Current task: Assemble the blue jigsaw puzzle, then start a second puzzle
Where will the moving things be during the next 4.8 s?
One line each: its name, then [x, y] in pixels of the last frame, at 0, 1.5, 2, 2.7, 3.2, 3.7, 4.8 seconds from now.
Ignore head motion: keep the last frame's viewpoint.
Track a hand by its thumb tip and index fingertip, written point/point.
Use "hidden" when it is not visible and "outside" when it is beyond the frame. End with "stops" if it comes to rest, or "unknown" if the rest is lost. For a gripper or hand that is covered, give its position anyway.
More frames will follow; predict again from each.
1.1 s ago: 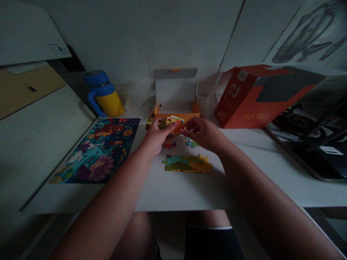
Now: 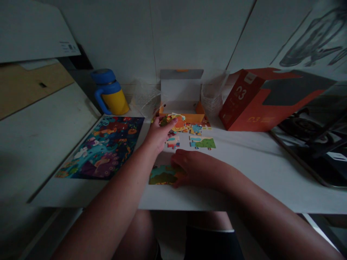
stack of colorful puzzle pieces: [170, 120] [174, 128] [176, 126] [177, 128] [174, 125] stops
orange and yellow puzzle piece: hidden [184, 124] [217, 122] [220, 128] [223, 135] stops
tree-branch puzzle piece: hidden hidden [179, 122] [181, 125] [182, 124] [183, 124] [213, 156]
right hand: [178, 186]/[176, 170] [191, 123]/[193, 125] [218, 117]/[219, 119] [187, 127]/[191, 128] [182, 129]/[189, 129] [184, 129]/[188, 129] [215, 148]/[217, 150]

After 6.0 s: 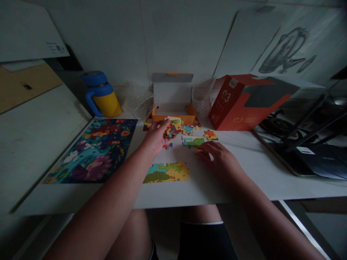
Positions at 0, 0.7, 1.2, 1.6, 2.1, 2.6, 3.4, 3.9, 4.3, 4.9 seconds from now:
stack of colorful puzzle pieces: [172, 129] [171, 132] [171, 132] [165, 128] stops
yellow, red and blue puzzle piece: [174, 126] [175, 129] [182, 128] [185, 145] [179, 154] [196, 162] [197, 171] [227, 161] [227, 157] [227, 157]
green puzzle piece: hidden hidden [172, 129] [165, 124] stops
left hand: [171, 118]/[166, 123] [177, 123]/[174, 125] [172, 118]/[171, 124] [164, 114]/[163, 119] [164, 114]/[163, 117] [163, 115]/[162, 118] [164, 114]/[163, 118] [163, 114]/[162, 118] [161, 114]/[161, 118] [165, 114]/[163, 119]
right hand: [199, 151]/[196, 150] [178, 131]/[182, 128] [184, 123]/[185, 125] [182, 139]/[182, 139] [176, 148]/[175, 148] [192, 158]/[193, 158] [196, 167]/[195, 166] [223, 156]/[222, 156] unknown

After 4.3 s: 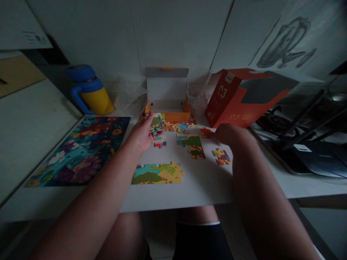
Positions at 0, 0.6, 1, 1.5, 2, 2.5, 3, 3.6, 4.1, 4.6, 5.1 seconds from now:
stack of colorful puzzle pieces: [157, 125] [159, 127] [165, 132] [165, 132] [141, 115] [136, 113] [147, 119] [150, 118] [139, 115] [139, 114] [124, 108]
green puzzle piece: [157, 121] [159, 123] [170, 131] [174, 123] [177, 122] [140, 142] hidden hidden hidden [141, 141] [141, 141]
teal puzzle piece with red plant: hidden hidden hidden hidden [141, 110] [135, 108] [153, 116] [168, 116] [144, 154] [136, 166] [125, 179]
orange and brown patterned puzzle piece: hidden hidden hidden hidden hidden hidden hidden [152, 115] [140, 112] [140, 111] [125, 105]
left hand: [154, 111]/[154, 116] [157, 112]/[156, 117] [169, 117]/[165, 123] [168, 117]/[166, 123] [131, 102]/[136, 109] [123, 101]/[128, 108] [147, 107]/[147, 113] [147, 108]/[145, 111] [133, 104]/[132, 110] [131, 105]/[131, 109] [114, 99]/[117, 100]

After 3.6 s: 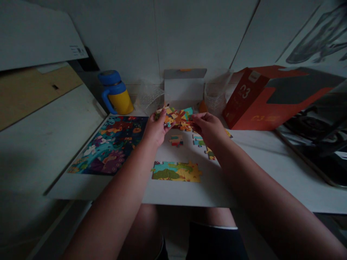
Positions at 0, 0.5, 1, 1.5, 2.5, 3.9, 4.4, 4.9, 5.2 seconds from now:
stack of colorful puzzle pieces: [169, 118] [158, 115] [158, 114] [145, 108] [147, 109] [148, 109] stops
teal puzzle piece with red plant: [187, 116] [162, 152] [157, 161] [146, 173] stops
orange and brown patterned puzzle piece: [170, 115] [159, 112] [159, 111] [146, 105] [148, 106] [149, 107] stops
left hand: [166, 107]/[164, 111] [153, 104]/[152, 109] [151, 105]/[151, 109] [138, 100]/[139, 101] [139, 101]/[141, 101] [140, 102]/[143, 102] stops
right hand: [189, 116]/[195, 118] [167, 149]/[164, 143] [163, 158]/[159, 151] [150, 165]/[149, 163] [150, 182]/[148, 167] [151, 182]/[151, 176] [154, 177]/[152, 168] [151, 179]/[151, 176] [152, 181]/[153, 177]

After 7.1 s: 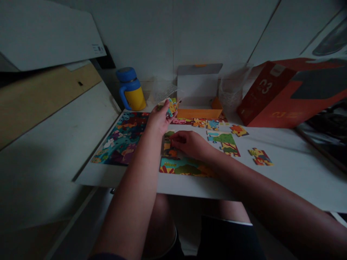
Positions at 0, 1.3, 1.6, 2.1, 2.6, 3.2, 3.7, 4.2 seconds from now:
stack of colorful puzzle pieces: [171, 109] [174, 112] [174, 113] [178, 118] [181, 120] [179, 120] [180, 121] [187, 121]
orange and brown patterned puzzle piece: [171, 149] [195, 122] [196, 121] [195, 122] [197, 123] [193, 124] [192, 124] hidden
left hand: [170, 98]/[166, 103] [173, 101]/[171, 107] [174, 103]/[171, 108] [180, 111]/[177, 112] [183, 113]/[180, 115] [182, 113]/[179, 114] [183, 113]/[180, 115] [193, 113]/[188, 113]
right hand: [173, 143]/[170, 142] [194, 122]/[195, 114] [202, 121]/[198, 118] [199, 126]/[200, 122] [198, 128]/[201, 119] [195, 130]/[194, 125] [197, 127]/[192, 123] [190, 122]/[197, 118]

